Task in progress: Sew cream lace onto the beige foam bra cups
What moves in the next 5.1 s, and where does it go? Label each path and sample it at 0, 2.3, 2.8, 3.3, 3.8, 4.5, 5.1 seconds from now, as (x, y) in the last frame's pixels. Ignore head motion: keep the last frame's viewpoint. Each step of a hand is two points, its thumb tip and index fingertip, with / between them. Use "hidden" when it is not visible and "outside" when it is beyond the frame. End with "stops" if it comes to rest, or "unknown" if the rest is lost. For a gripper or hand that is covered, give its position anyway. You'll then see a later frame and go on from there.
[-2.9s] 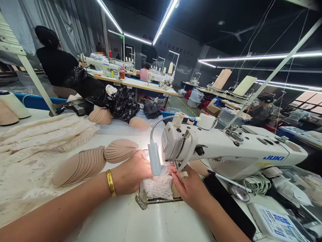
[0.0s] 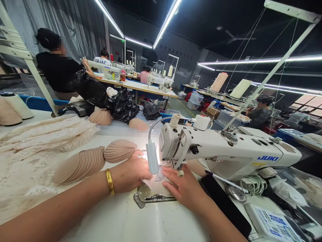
lace-covered beige bra cup: (155, 180) (152, 169) (148, 157) stops
cream lace piece: (28, 195) (28, 195) (28, 195) (30, 236) outside outside outside
left hand: (144, 176)/(146, 184) (151, 188)/(145, 192) (150, 177)/(151, 179) outside outside/(110, 218) outside (88, 234)/outside
right hand: (165, 181)/(162, 173) (164, 187)/(159, 189) (165, 180)/(160, 175) (160, 230)/(150, 227) (129, 221)/(126, 213) (134, 220)/(132, 228) (127, 228)/(134, 223)

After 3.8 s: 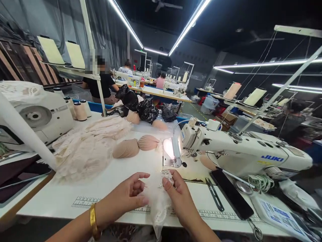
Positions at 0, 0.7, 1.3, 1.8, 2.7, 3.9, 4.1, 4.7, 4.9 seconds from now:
cream lace piece: (157, 199) (157, 186) (152, 189) (147, 188) (147, 189) (159, 165) (163, 160) (167, 159) (168, 158)
beige foam bra cup: (120, 150) (120, 150) (120, 150) (125, 149) (147, 183) (162, 168) (163, 166) (167, 167) (167, 167)
left hand: (149, 193)/(151, 176) (153, 186)/(151, 184) (149, 172)/(137, 183) (125, 150)/(129, 147) (161, 180)/(168, 163) (160, 155)/(158, 157) (161, 146)/(161, 151) (165, 166)/(165, 172) (167, 165)/(168, 172)
right hand: (164, 176)/(160, 174) (170, 171)/(167, 179) (168, 173)/(168, 177) (164, 171)/(164, 175) (161, 173)/(164, 177) (180, 168)/(170, 170) (180, 169)/(171, 169) (181, 172)/(173, 173) (181, 172)/(174, 173)

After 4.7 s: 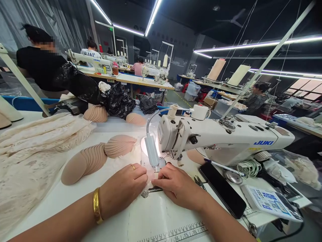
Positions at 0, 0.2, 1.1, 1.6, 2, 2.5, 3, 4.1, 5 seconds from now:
cream lace piece: (141, 173) (141, 174) (146, 169) (149, 170) (149, 171) (149, 170) (150, 169) (151, 173) outside
beige foam bra cup: (146, 178) (146, 178) (150, 173) (151, 172) (150, 172) (151, 171) (152, 171) (152, 173) hidden
left hand: (142, 180)/(142, 189) (144, 179)/(146, 188) (151, 172)/(156, 175) (151, 170)/(151, 176) (152, 170)/(150, 177) (153, 168)/(153, 175) (153, 169)/(153, 174) (151, 164)/(150, 166) (94, 238)/(106, 225)
right hand: (164, 182)/(154, 187) (164, 183)/(154, 187) (163, 177)/(157, 180) (163, 176)/(156, 175) (163, 176)/(156, 176) (164, 175)/(158, 178) (165, 175)/(159, 176) (165, 174)/(158, 174) outside/(147, 213)

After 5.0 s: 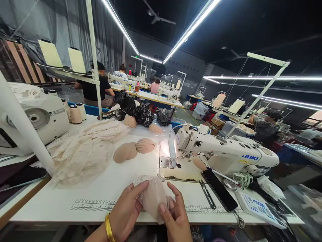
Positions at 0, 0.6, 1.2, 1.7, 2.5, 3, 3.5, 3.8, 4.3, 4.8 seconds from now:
cream lace piece: (151, 195) (162, 186) (165, 184) (172, 193) (171, 178) (171, 178) (170, 172) (170, 170) (172, 169) (172, 164)
beige foam bra cup: (155, 198) (167, 188) (171, 187) (176, 190) (172, 170) (171, 170) (173, 167) (171, 165) (172, 166) (172, 162)
left hand: (150, 176)/(150, 177) (164, 173)/(164, 171) (169, 172)/(169, 173) (168, 196)/(169, 201) (167, 175)/(164, 177) (167, 174)/(164, 176) (163, 168)/(161, 169) (160, 166)/(163, 170) (161, 164)/(163, 168) (168, 163)/(167, 169)
right hand: (165, 202)/(168, 184) (174, 191)/(177, 175) (175, 188)/(179, 173) (176, 178)/(171, 180) (179, 167)/(172, 167) (179, 168)/(172, 167) (181, 169)/(173, 168) (178, 173)/(172, 176) (181, 170)/(177, 172) (181, 163)/(178, 168)

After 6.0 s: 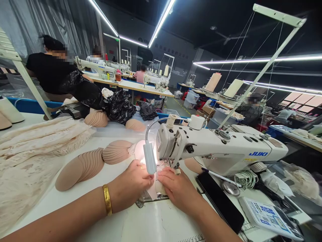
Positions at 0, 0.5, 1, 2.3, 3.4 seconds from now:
cream lace piece: (153, 185) (154, 182) (155, 181) (151, 174) (139, 156)
beige foam bra cup: (153, 185) (154, 182) (155, 181) (151, 174) (141, 158)
right hand: (169, 182)/(157, 179) (169, 180)/(157, 168) (170, 176)/(160, 171) (169, 187)/(160, 193) (164, 182)/(157, 180)

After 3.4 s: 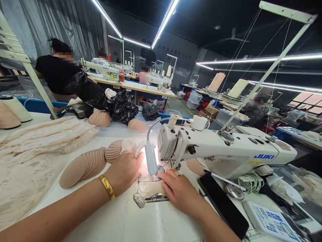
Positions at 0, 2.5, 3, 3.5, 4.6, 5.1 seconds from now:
black thread snips: (203, 194) hidden hidden (180, 222) (205, 218) (205, 218)
cream lace piece: hidden (15, 162) outside outside (127, 221) (116, 218)
left hand: (138, 169)/(139, 167) (23, 142)/(18, 137) outside outside/(119, 205) (109, 234)/(120, 233) (118, 149)/(125, 144)

